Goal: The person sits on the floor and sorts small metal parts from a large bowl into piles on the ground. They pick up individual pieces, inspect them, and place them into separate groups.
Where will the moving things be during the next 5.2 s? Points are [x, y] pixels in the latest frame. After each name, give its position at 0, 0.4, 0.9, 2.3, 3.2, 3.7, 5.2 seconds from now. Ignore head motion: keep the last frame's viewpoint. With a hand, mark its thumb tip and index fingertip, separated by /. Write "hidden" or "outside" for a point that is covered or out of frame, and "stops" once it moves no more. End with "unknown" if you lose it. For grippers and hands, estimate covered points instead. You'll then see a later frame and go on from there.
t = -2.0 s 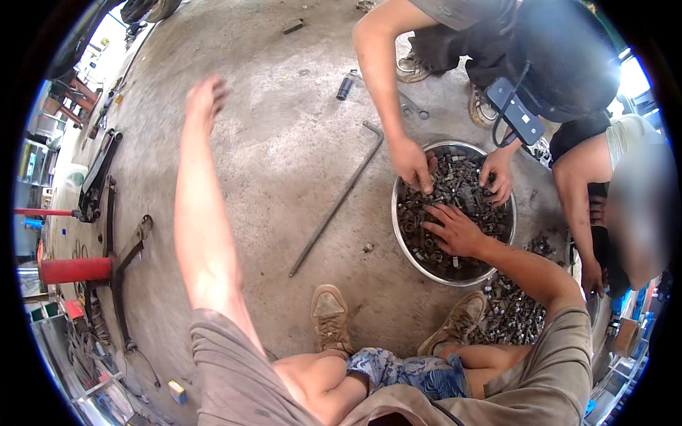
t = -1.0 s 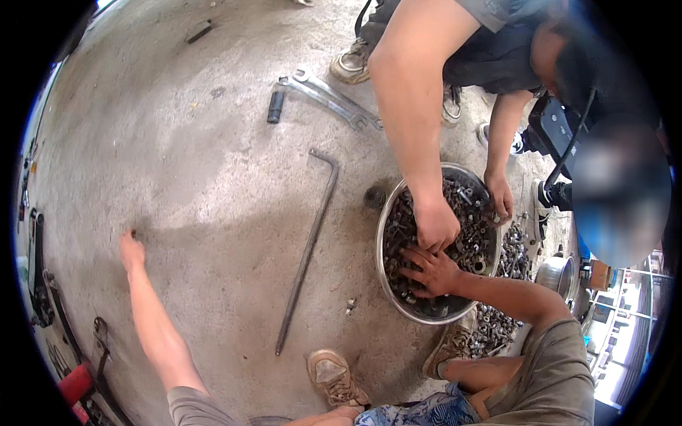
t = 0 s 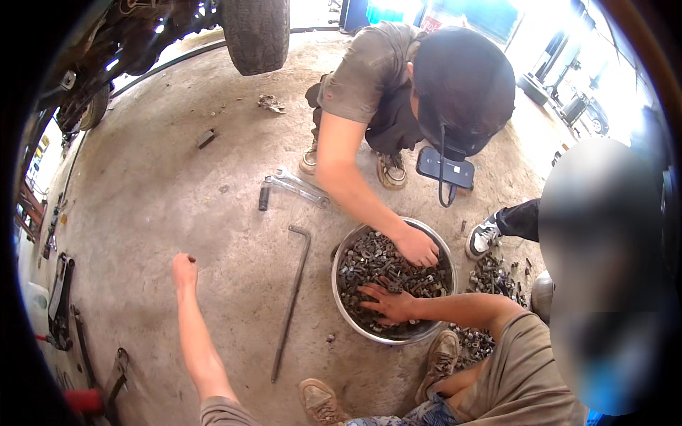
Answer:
small metal bolt: [192, 259] [208, 226] [251, 217] hidden hidden hidden hidden
left hand: [189, 264]/[192, 261] [204, 235]/[207, 227] [244, 227]/[251, 218] [340, 249]/[330, 239] [345, 246]/[331, 237] [344, 245]/[331, 237] [341, 253]/[327, 241]
right hand: [379, 321]/[362, 303] [377, 319]/[361, 301] [386, 306]/[375, 300] [352, 293]/[348, 283] [342, 285]/[347, 272] [341, 282]/[347, 271] [381, 322]/[370, 313]

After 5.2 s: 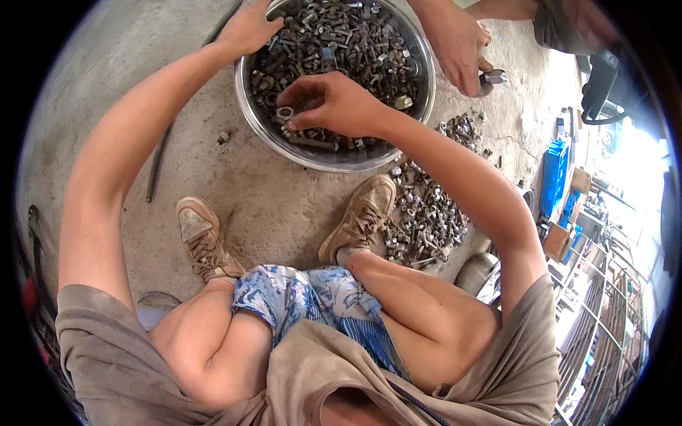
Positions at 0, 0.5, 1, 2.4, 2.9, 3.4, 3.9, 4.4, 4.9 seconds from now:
silver hex nut: [285, 114] [275, 129] [290, 153] hidden hidden hidden hidden hidden hidden
left hand: [275, 21]/[263, 6] [278, 17]/outside [277, 20]/[267, 4] [271, 17]/[265, 2] [269, 18]/[263, 2] [266, 17]/outside [268, 14]/outside [280, 24]/[282, 2] [278, 23]/[278, 0]
right hand: [294, 126]/[283, 107] [287, 133]/[253, 118] [301, 165]/[282, 162] [394, 79]/[399, 70] [387, 94]/[385, 73] [395, 98]/[393, 81] [394, 96]/[390, 84] [411, 84]/[414, 75] [412, 75]/[414, 75]

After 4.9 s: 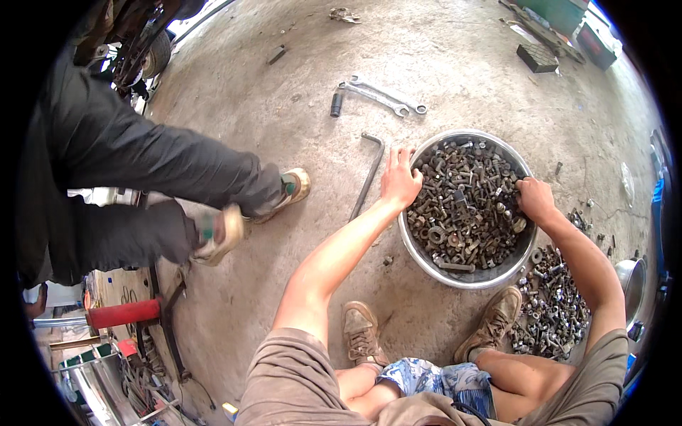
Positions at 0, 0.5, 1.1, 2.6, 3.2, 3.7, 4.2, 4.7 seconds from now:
right hand: [521, 193]/[522, 191] [508, 205]/[516, 198] [496, 208]/[502, 197] [479, 241]/[473, 237] [475, 241]/[470, 238] [475, 240]/[470, 236] [481, 228]/[474, 220] [486, 221]/[474, 212]

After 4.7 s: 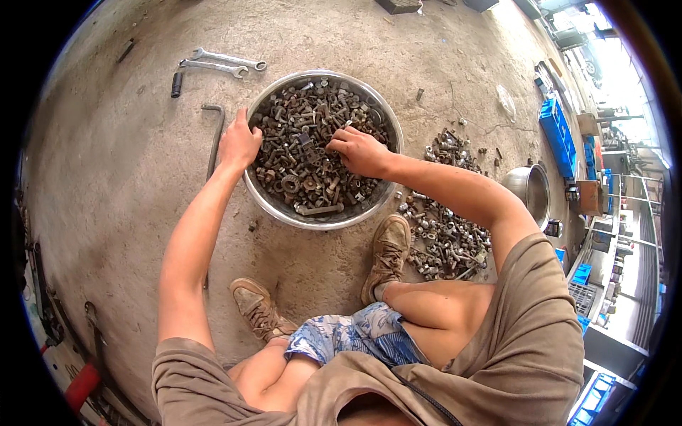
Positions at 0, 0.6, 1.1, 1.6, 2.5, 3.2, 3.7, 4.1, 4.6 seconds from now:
blue plastic scrap: [374, 115] [374, 115] [374, 115] [374, 115] [374, 115] [374, 115] [374, 115] [375, 101] [377, 85]
perforated metal bracket: [309, 147] [303, 175] [328, 200] stops
left hand: [254, 128]/[242, 109] [254, 127]/[241, 107] [255, 126]/[242, 108] [255, 126]/[241, 108] [257, 125]/[245, 109] [281, 141]/[288, 124] [287, 145]/[291, 139] [287, 154]/[292, 149] [280, 171]/[287, 164]
right hand: [344, 155]/[329, 149] [330, 187]/[312, 179] [330, 184]/[316, 179] [320, 180]/[307, 170] [295, 190]/[290, 183] [340, 200]/[326, 178] [339, 209]/[325, 188] [361, 188]/[347, 165] [379, 119]/[366, 99]

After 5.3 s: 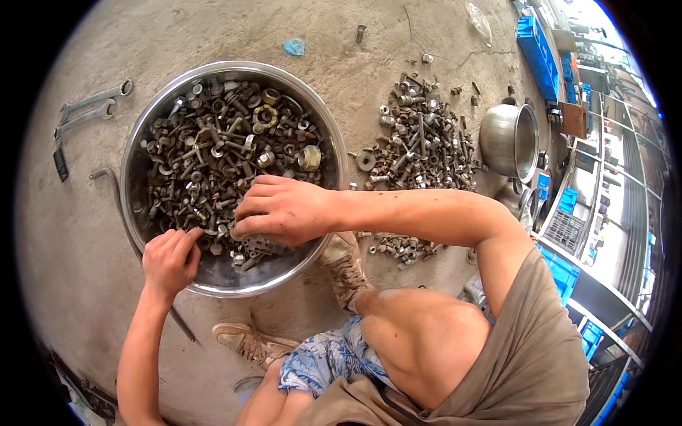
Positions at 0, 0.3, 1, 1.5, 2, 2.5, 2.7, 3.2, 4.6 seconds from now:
large slotted castle nut: [265, 116] [265, 116] [279, 142] [213, 220] [207, 286] [204, 266] [205, 261] [204, 289] [196, 314]
left hand: [192, 243]/[198, 230] [191, 236]/[194, 223] [188, 223]/[190, 212] [186, 221]/[187, 210] [185, 218]/[186, 207] [185, 218]/[185, 207] [186, 221]/[188, 205] [185, 219]/[187, 207] [188, 227]/[187, 208]
right hand: [265, 232]/[241, 229] [287, 132]/[274, 114] [273, 152]/[274, 132] [229, 224]/[193, 194] [227, 304]/[209, 273] [211, 278]/[204, 259] [215, 282]/[203, 257] [226, 298]/[200, 283] [219, 319]/[178, 311]

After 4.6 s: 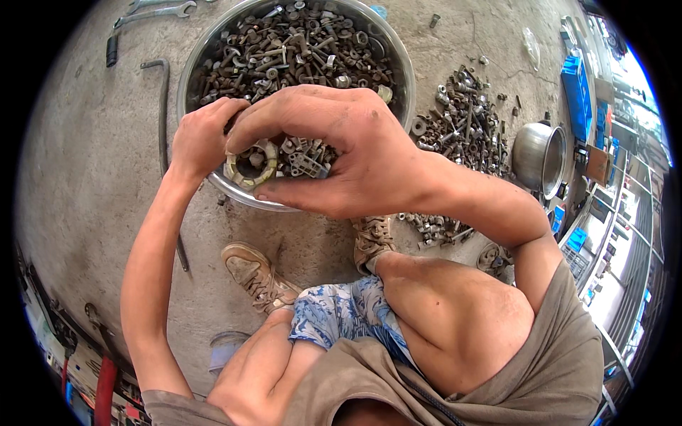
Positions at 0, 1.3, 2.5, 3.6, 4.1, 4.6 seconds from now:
large slotted castle nut: [250, 163] [273, 179] [267, 188] [244, 135] [268, 124] [289, 140]
small metal bolt: hidden hidden [255, 113] hidden [225, 137] [239, 120]
left hand: [240, 124]/[245, 106] [245, 123]/[248, 105] [239, 117]/[246, 105] [234, 140]/[251, 105] [251, 139]/[251, 94] [249, 120]/[249, 104]
right hand: [273, 182]/[240, 140] [280, 126]/[229, 150] [295, 208]/[218, 175] [258, 155]/[223, 117] [258, 130]/[261, 120] [285, 147]/[285, 128]

